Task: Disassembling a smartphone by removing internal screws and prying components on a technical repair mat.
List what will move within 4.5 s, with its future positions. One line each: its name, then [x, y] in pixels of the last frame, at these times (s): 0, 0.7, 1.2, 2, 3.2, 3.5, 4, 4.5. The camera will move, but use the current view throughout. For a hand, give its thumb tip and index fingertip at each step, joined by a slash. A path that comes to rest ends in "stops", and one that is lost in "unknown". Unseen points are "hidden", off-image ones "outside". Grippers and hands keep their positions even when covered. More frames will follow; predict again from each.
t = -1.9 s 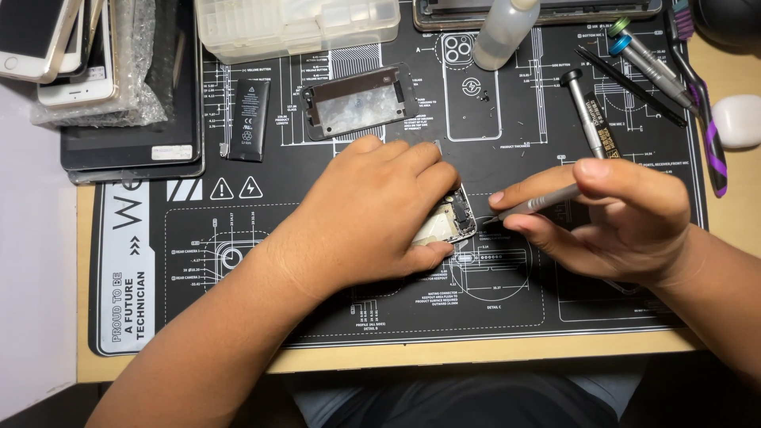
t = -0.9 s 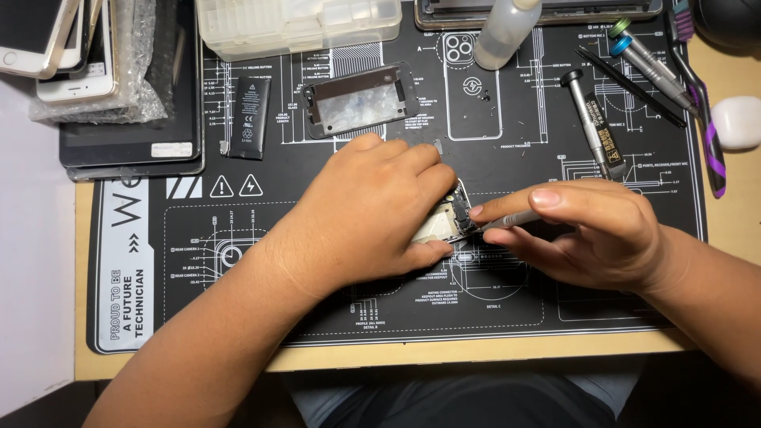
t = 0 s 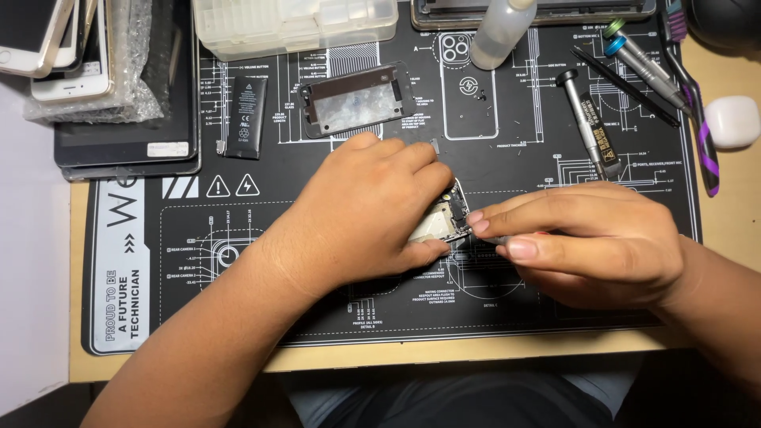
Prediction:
opened smartphone body: [435, 222] [442, 229] [446, 232] [431, 228] [447, 226] [453, 225] hidden hidden
silver screwdriver with red cap: [495, 239] [496, 239] [505, 246] [503, 229] [521, 210] [572, 156] [584, 115] [592, 105]
left hand: [443, 251]/[426, 193] [464, 255]/[457, 190] [484, 264]/[493, 231] [417, 190]/[442, 174] [443, 224]/[457, 212] [443, 232]/[457, 218] [452, 240]/[450, 228] [454, 236]/[446, 230]
right hand: [511, 261]/[515, 244] [506, 288]/[514, 252] [508, 267]/[510, 260] [486, 246]/[525, 221] [517, 228]/[563, 173] [535, 180]/[593, 82] [574, 125]/[580, 90] [582, 119]/[588, 82]

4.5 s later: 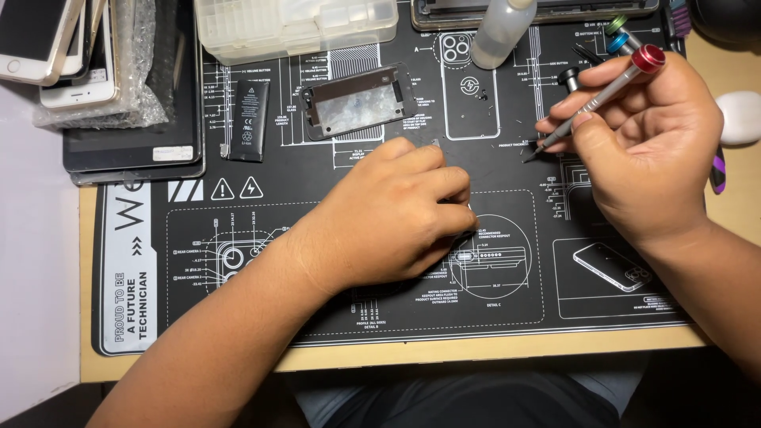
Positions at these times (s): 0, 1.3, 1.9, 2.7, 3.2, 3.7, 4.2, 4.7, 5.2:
silver screwdriver with red cap: [594, 103] [554, 151] [557, 173] [591, 162] [614, 138] [615, 131] [615, 121] [645, 152] [563, 227]
left hand: [456, 236]/[449, 230] [458, 233]/[449, 229] [455, 234]/[446, 230] [455, 233]/[446, 229] [455, 234]/[446, 228] [455, 234]/[446, 228] [453, 235]/[447, 227] [452, 234]/[446, 226] [457, 224]/[443, 215]
right hand: [585, 117]/[591, 81] [536, 171]/[545, 161] [526, 183]/[536, 168] [544, 165]/[565, 154] [562, 131]/[572, 141] [561, 125]/[571, 133] [565, 118]/[579, 136] [572, 147]/[567, 160] [518, 237]/[504, 230]

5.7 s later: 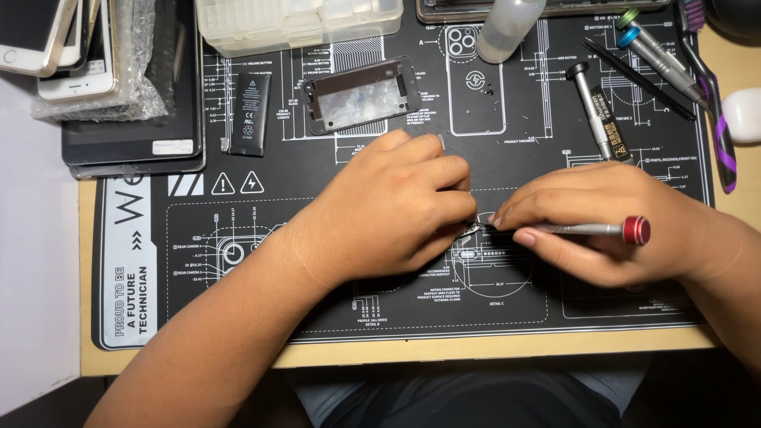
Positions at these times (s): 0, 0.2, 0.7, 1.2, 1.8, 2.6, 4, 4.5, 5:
opened smartphone body: [466, 227] [465, 230] [457, 220] [448, 207] [448, 207] [448, 207] [429, 220] [431, 217] [436, 217]
silver screwdriver with red cap: [568, 228] [567, 227] [577, 226] [624, 213] [602, 264] [579, 236] [602, 165] [604, 135] [666, 135]
tiny metal phone component: hidden hidden hidden hidden [499, 213] [498, 201] [544, 147] stops
left hand: [462, 223]/[444, 219] [463, 226]/[446, 222] [473, 224]/[454, 220] [449, 218]/[453, 215] [488, 220]/[481, 208] [477, 205]/[495, 198] [441, 182]/[428, 172] [447, 250]/[409, 183] [441, 254]/[429, 180]
right hand: [523, 236]/[502, 231] [522, 238]/[500, 233] [528, 236]/[508, 231] [561, 206]/[534, 195] [528, 231]/[523, 202] [510, 209]/[512, 193] [564, 153]/[560, 142] [585, 146]/[616, 154] [641, 139]/[605, 130]

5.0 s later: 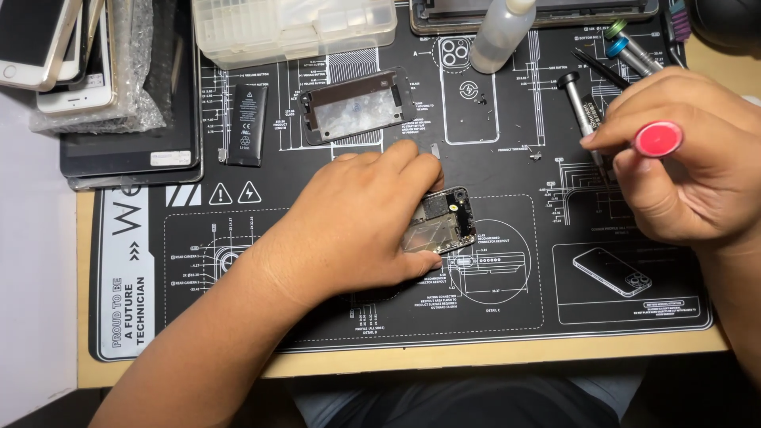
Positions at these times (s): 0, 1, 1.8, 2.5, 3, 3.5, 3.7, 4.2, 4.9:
opened smartphone body: [430, 226] [441, 236] [447, 229] [452, 235] [451, 222] [467, 169] [474, 176] [466, 181] [465, 198]
silver screwdriver with red cap: [652, 145] [551, 221] [520, 223] [530, 236] [533, 217] [548, 229] [562, 243] [554, 230] [547, 225]
left hand: [436, 262]/[423, 189] [439, 270]/[431, 202] [425, 263]/[485, 158] [401, 251]/[442, 224] [425, 231]/[463, 151] [439, 166]/[455, 118] [438, 169]/[465, 107] [455, 200]/[461, 112] [465, 212]/[493, 102]
right hand: [628, 149]/[593, 139] [533, 226]/[505, 203] [493, 245]/[489, 198] [513, 240]/[495, 220] [517, 233]/[517, 224] [505, 254]/[527, 243] [510, 273]/[532, 254] [532, 237]/[537, 244] [525, 241]/[552, 253]

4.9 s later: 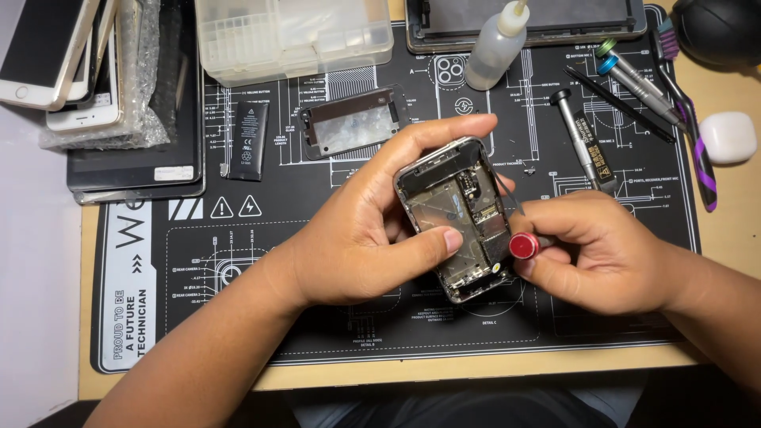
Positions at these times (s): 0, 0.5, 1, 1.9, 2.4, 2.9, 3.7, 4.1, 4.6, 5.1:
opened smartphone body: [457, 220] [456, 238] [457, 243] [455, 230] [466, 231] [463, 233] [460, 223] [460, 226] [467, 234] [492, 229]
silver screwdriver with red cap: [540, 243] [527, 267] [527, 270] [518, 259] [512, 265] [510, 261] [534, 252] [534, 249] [536, 231] [563, 194]
left hand: [456, 234]/[483, 128] [462, 236]/[495, 151] [459, 230]/[496, 157] [453, 198]/[464, 161] [467, 203]/[483, 164] [466, 201]/[482, 166] [432, 177]/[421, 156] [431, 180]/[421, 162] [433, 190]/[422, 175] [428, 187]/[433, 183]
right hand: [518, 259]/[545, 270] [509, 279]/[533, 289] [504, 287]/[541, 287] [496, 274]/[506, 278] [492, 284]/[496, 285] [490, 283]/[498, 285] [494, 263]/[500, 272] [489, 261]/[482, 272] [499, 263]/[482, 268] [539, 226]/[511, 242]

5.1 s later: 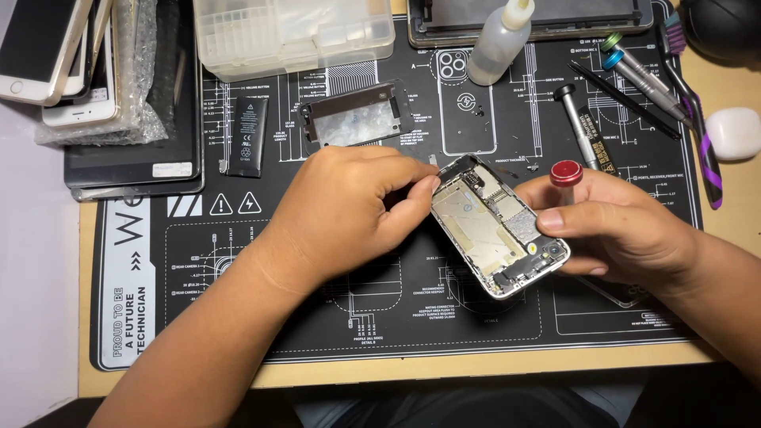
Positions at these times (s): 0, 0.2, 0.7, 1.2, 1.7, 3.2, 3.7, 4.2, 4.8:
opened smartphone body: [495, 226] [501, 234] [502, 254] [513, 260] [510, 253] [466, 278] [457, 273] [454, 260] [451, 261]
silver screwdriver with red cap: [567, 190] [565, 197] [562, 204] [571, 196] [558, 182] [628, 251] [543, 266] [486, 255] [464, 254]
left hand: [430, 183]/[435, 179] [430, 185]/[430, 188] [433, 205]/[471, 178] [449, 214]/[467, 198] [439, 222]/[444, 205] [407, 246]/[439, 243] [401, 246]/[427, 245] stops
right hand: [542, 223]/[514, 239] [547, 229]/[508, 236] [549, 233]/[517, 261] [565, 217]/[525, 249] [560, 202]/[529, 238] [709, 298]/[661, 258] [545, 286]/[543, 255] [498, 267]/[497, 242] [481, 264]/[468, 239]

